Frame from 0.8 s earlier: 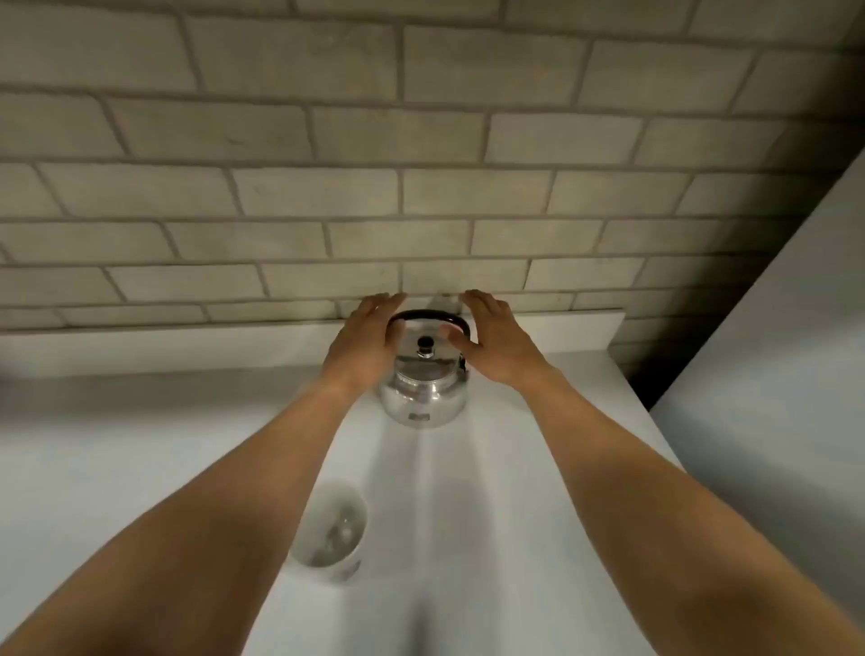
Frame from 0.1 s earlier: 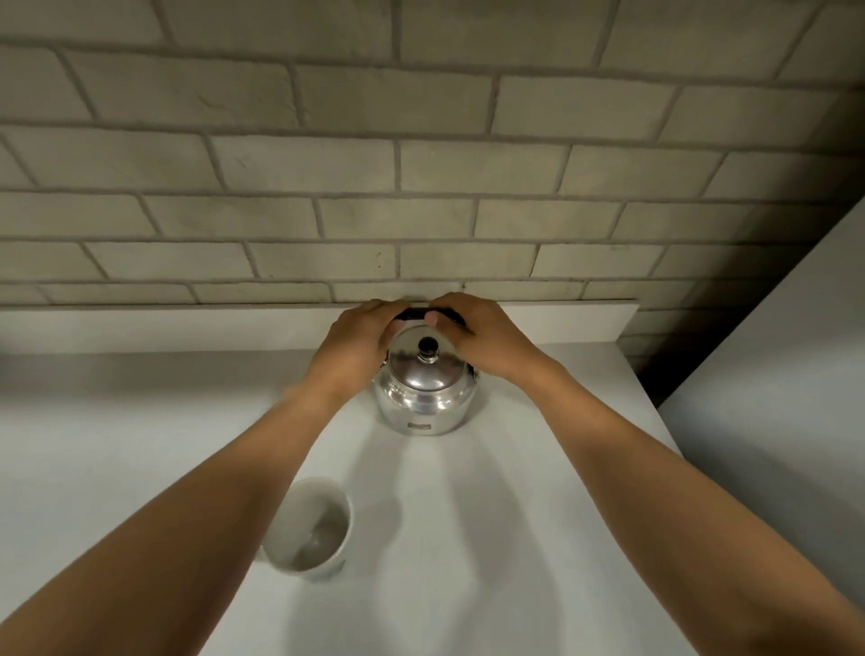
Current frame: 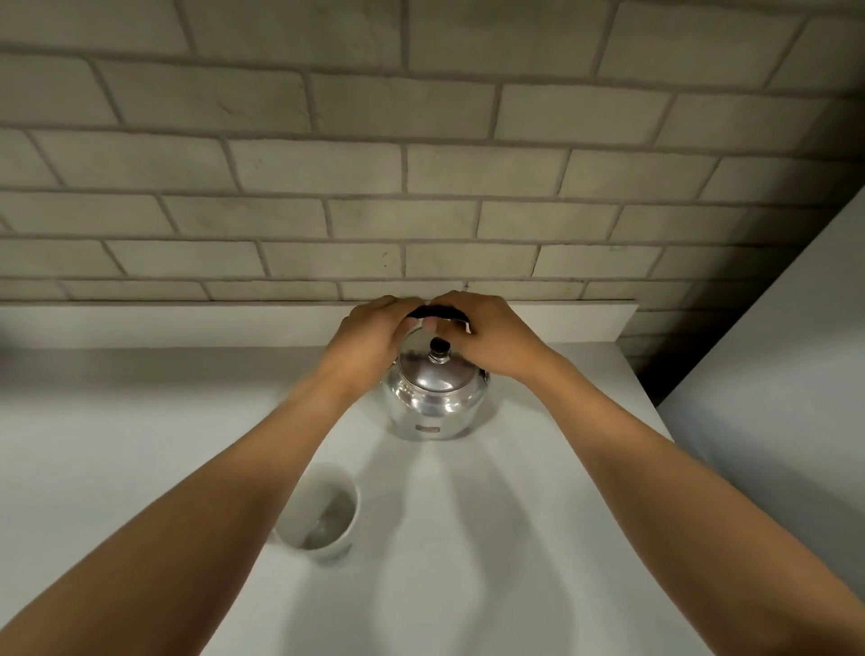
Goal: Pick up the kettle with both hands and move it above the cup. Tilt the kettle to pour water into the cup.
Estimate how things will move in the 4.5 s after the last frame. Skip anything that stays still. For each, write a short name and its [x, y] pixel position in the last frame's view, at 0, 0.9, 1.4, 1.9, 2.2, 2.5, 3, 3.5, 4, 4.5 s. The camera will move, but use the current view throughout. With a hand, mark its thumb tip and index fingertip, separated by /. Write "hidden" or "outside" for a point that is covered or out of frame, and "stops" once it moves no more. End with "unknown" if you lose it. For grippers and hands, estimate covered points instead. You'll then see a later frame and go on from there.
silver metal kettle with black handle: [437, 384] [482, 492] [473, 512] [471, 517] [473, 517] [475, 514] [491, 505] [492, 499] [487, 493] [489, 486]
left hand: [410, 316]/[423, 303] [490, 522]/[443, 432] [478, 514]/[420, 431] [462, 516]/[409, 433] [456, 516]/[409, 434] [456, 514]/[411, 432] [471, 501]/[419, 416] [470, 493]/[426, 419] [466, 489]/[425, 419] [463, 485]/[424, 414]
right hand: [430, 316]/[424, 315] [443, 413]/[443, 405] [381, 433]/[383, 403] [328, 449]/[338, 411] [315, 453]/[324, 412] [306, 451]/[312, 411] [310, 439]/[322, 402] [301, 448]/[331, 413] [295, 450]/[316, 417] [298, 437]/[311, 407]

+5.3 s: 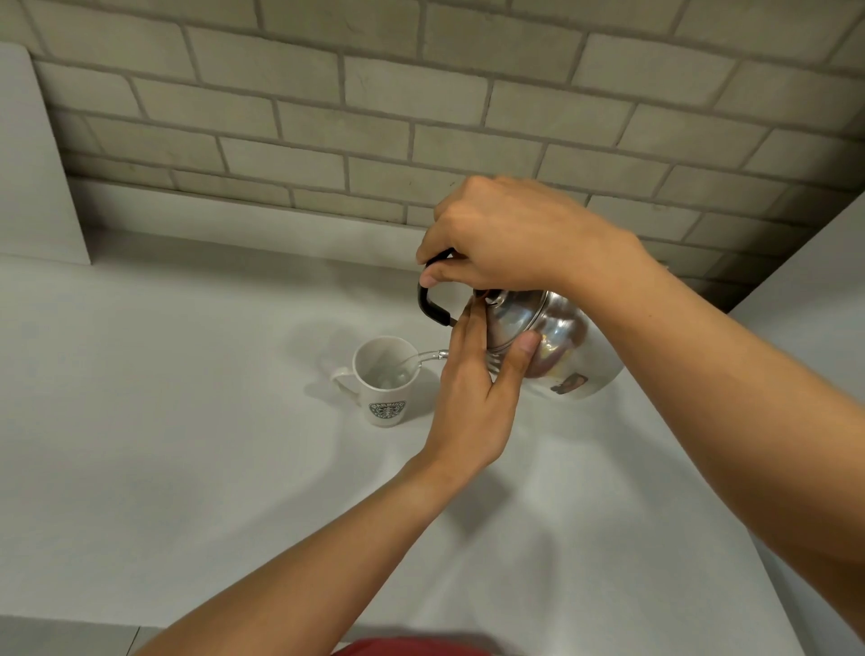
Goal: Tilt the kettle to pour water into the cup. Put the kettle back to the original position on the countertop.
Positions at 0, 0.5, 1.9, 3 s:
silver metal kettle with black handle: [543, 335] [536, 337] [496, 289] [472, 283]
left hand: [526, 326]/[496, 287] [518, 328]/[486, 288] [461, 234]/[465, 224] [454, 240]/[452, 225]
right hand: [411, 273]/[422, 261] [409, 276]/[417, 265] [551, 253]/[549, 233] [510, 266]/[518, 244]

